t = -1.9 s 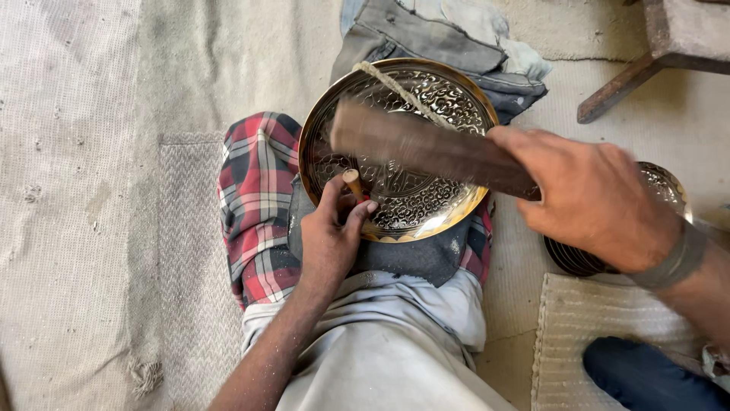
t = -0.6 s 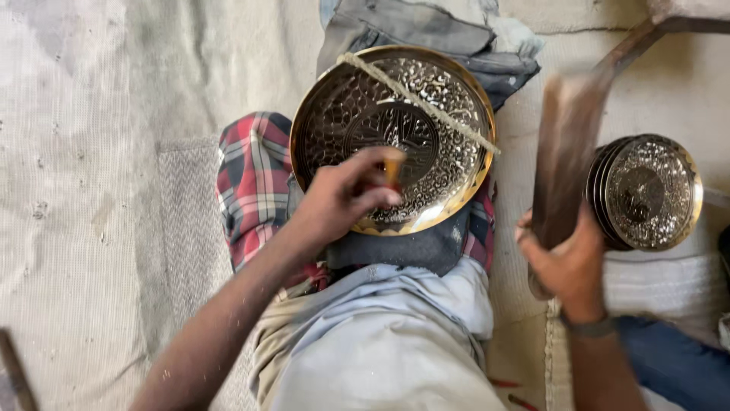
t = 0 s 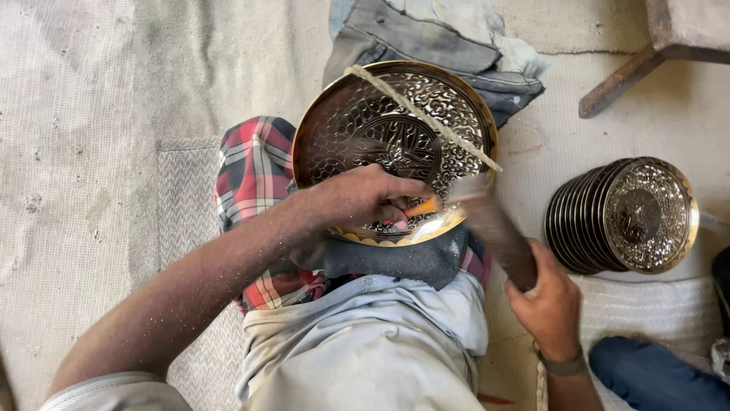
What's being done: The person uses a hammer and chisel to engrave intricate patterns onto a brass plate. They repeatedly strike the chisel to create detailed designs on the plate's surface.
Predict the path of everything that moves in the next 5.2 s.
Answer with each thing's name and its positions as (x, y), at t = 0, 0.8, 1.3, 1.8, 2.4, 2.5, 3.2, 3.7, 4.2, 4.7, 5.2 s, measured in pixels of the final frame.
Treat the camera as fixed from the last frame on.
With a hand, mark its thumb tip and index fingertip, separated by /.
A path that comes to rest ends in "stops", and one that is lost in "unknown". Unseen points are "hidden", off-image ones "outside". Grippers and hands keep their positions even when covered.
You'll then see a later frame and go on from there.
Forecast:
wooden mallet stick: (505, 242) (549, 243) (541, 237) (543, 235) (511, 242) (568, 238) (523, 231) (541, 234) (586, 245) (508, 246) (527, 248)
right hand: (505, 275)/(525, 247) (510, 283)/(531, 249) (511, 273)/(537, 243) (518, 281)/(537, 240) (523, 280)/(545, 244) (526, 270)/(560, 235) (511, 265)/(529, 233) (510, 266)/(535, 235) (521, 268)/(548, 236) (503, 271)/(528, 249) (503, 275)/(523, 248)

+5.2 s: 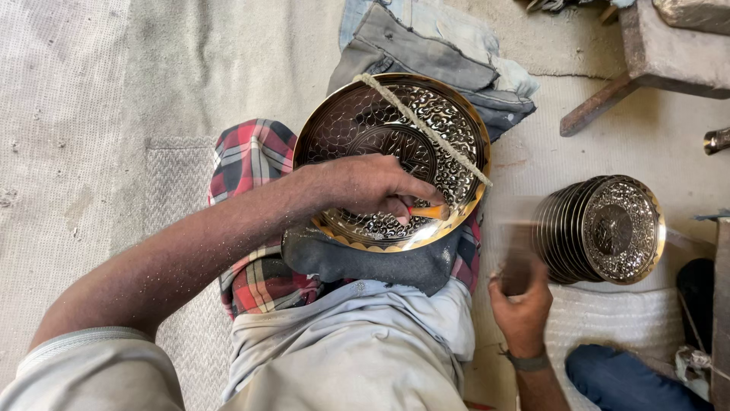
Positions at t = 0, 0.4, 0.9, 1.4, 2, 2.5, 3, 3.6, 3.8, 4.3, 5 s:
wooden mallet stick: (516, 253) (499, 254) (488, 245) (558, 243) (524, 234) (500, 242) (541, 246) (560, 253) (514, 246) (529, 246) (494, 252)
small chisel with orange handle: (424, 212) (423, 213) (423, 205) (411, 199) (413, 198) (411, 198) (411, 201) (410, 212) (410, 207) (411, 210) (408, 213)
left hand: (409, 226)/(446, 205) (408, 224)/(443, 206) (411, 219)/(443, 197) (396, 214)/(423, 185) (402, 216)/(425, 181) (400, 213)/(425, 183) (401, 215)/(428, 188) (394, 230)/(424, 202) (399, 226)/(423, 197) (398, 225)/(426, 198) (395, 225)/(424, 204)
right hand: (493, 279)/(513, 253) (495, 283)/(518, 257) (493, 277)/(512, 255) (513, 262)/(547, 235) (505, 255)/(528, 226) (507, 265)/(528, 231) (503, 278)/(526, 241) (492, 271)/(521, 243) (488, 272)/(511, 247) (494, 275)/(518, 242) (486, 277)/(508, 249)

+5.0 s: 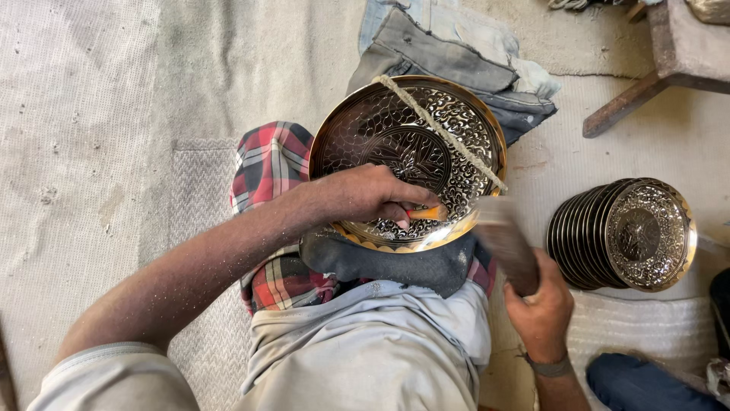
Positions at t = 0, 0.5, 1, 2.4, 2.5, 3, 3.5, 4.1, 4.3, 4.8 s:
wooden mallet stick: (512, 253) (518, 287) (481, 265) (500, 268) (504, 262) (585, 250) (447, 113) (440, 157) (441, 161) (458, 177)
small chisel with orange handle: (423, 213) (422, 219) (417, 225) (421, 225) (419, 225) (328, 207) (329, 198) (330, 196) (329, 194) (331, 205)
left hand: (409, 226)/(439, 204) (406, 233)/(437, 211) (400, 238)/(434, 220) (400, 235)/(435, 219) (403, 233)/(437, 218) (347, 215)/(326, 187) (344, 214)/(321, 189) (345, 212)/(322, 185) stops
right hand: (504, 279)/(527, 250) (478, 325)/(500, 294) (488, 299)/(511, 268) (492, 293)/(512, 263) (492, 287)/(518, 259) (479, 255)/(528, 214) (456, 196)/(439, 110) (482, 178)/(423, 147) (484, 184)/(423, 148) (476, 198)/(420, 138)

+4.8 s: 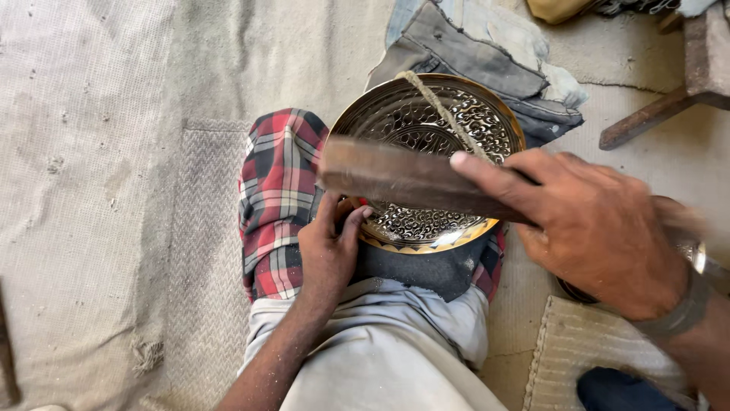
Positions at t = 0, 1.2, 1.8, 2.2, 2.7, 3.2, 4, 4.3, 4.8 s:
wooden mallet stick: (496, 192) (543, 156) (517, 238) (505, 225) (503, 234) (538, 221) (606, 254) (589, 197) (496, 226)
small chisel with orange handle: (351, 202) (366, 185) (420, 190) (419, 189) (418, 191) (421, 190) (409, 183) stops
left hand: (362, 207)/(344, 177) (385, 204)/(368, 169) (411, 214)/(424, 182) (411, 212)/(426, 179) (409, 209)/(428, 176) (408, 209)/(429, 178) (402, 202)/(410, 174) stops
right hand: (510, 215)/(463, 149) (516, 210)/(568, 177) (502, 263)/(534, 228) (508, 260)/(530, 219) (513, 263)/(526, 222) (518, 261)/(540, 224) (528, 236)/(599, 220) (524, 233)/(583, 189) (505, 269)/(516, 210)

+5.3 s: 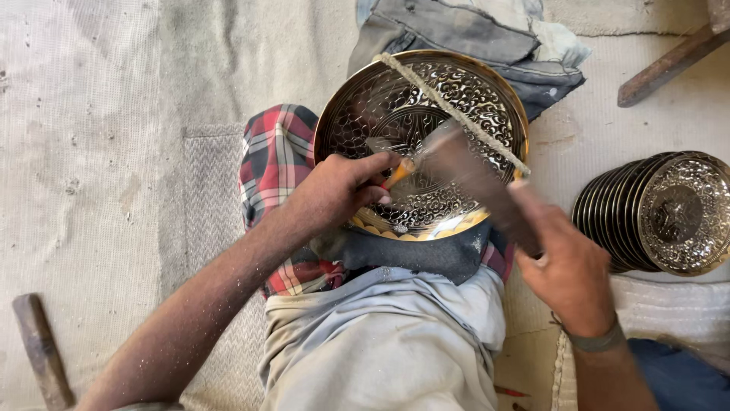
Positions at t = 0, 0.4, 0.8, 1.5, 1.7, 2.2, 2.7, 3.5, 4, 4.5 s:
wooden mallet stick: (502, 205) (503, 209) (561, 184) (513, 183) (540, 164) (503, 195) (520, 205) (506, 153) (501, 157) (502, 177)
small chisel with orange handle: (397, 175) (397, 176) (396, 173) (389, 176) (390, 174) (389, 178) (390, 172) (371, 174) stops
left hand: (389, 200)/(399, 166) (389, 201)/(400, 166) (389, 195)/(398, 163) (389, 199)/(389, 166) (390, 198)/(391, 165) (387, 201)/(392, 168) (385, 198)/(390, 163) (379, 197)/(366, 161) stops
right hand: (517, 253)/(521, 188) (522, 252)/(530, 190) (522, 230)/(559, 182) (522, 223)/(537, 155) (520, 225)/(556, 152) (514, 235)/(516, 167) (539, 230)/(525, 170) (526, 197)/(516, 119) (515, 203)/(516, 123) (522, 201)/(507, 141)

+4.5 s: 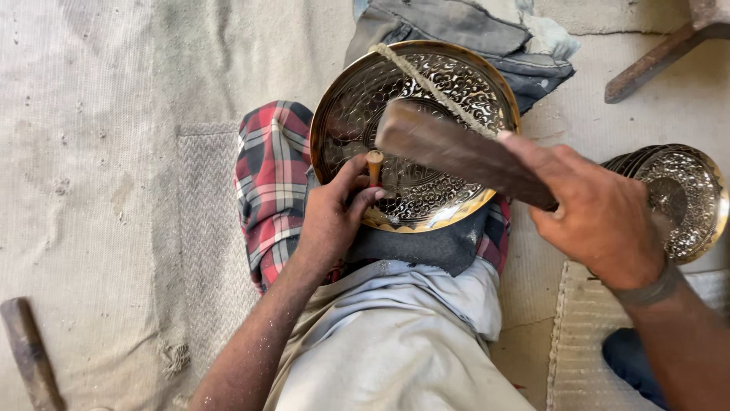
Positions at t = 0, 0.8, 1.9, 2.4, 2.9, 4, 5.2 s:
wooden mallet stick: (502, 174) (510, 158) (536, 190) (535, 202) (541, 212) (530, 207) (560, 213)
small chisel with orange handle: (374, 168) (401, 174) (409, 174) (415, 175) (415, 177) (420, 177) (426, 189)
left hand: (380, 190)/(371, 153) (401, 197)/(402, 158) (406, 198)/(408, 159) (410, 199)/(417, 158) (411, 199)/(418, 161) (410, 204)/(422, 165) (412, 210)/(435, 175)
right hand: (520, 198)/(508, 138) (484, 218)/(516, 161) (557, 232)/(561, 173) (551, 239)/(551, 187) (555, 237)/(556, 192) (543, 244)/(556, 195) (525, 255)/(548, 219)

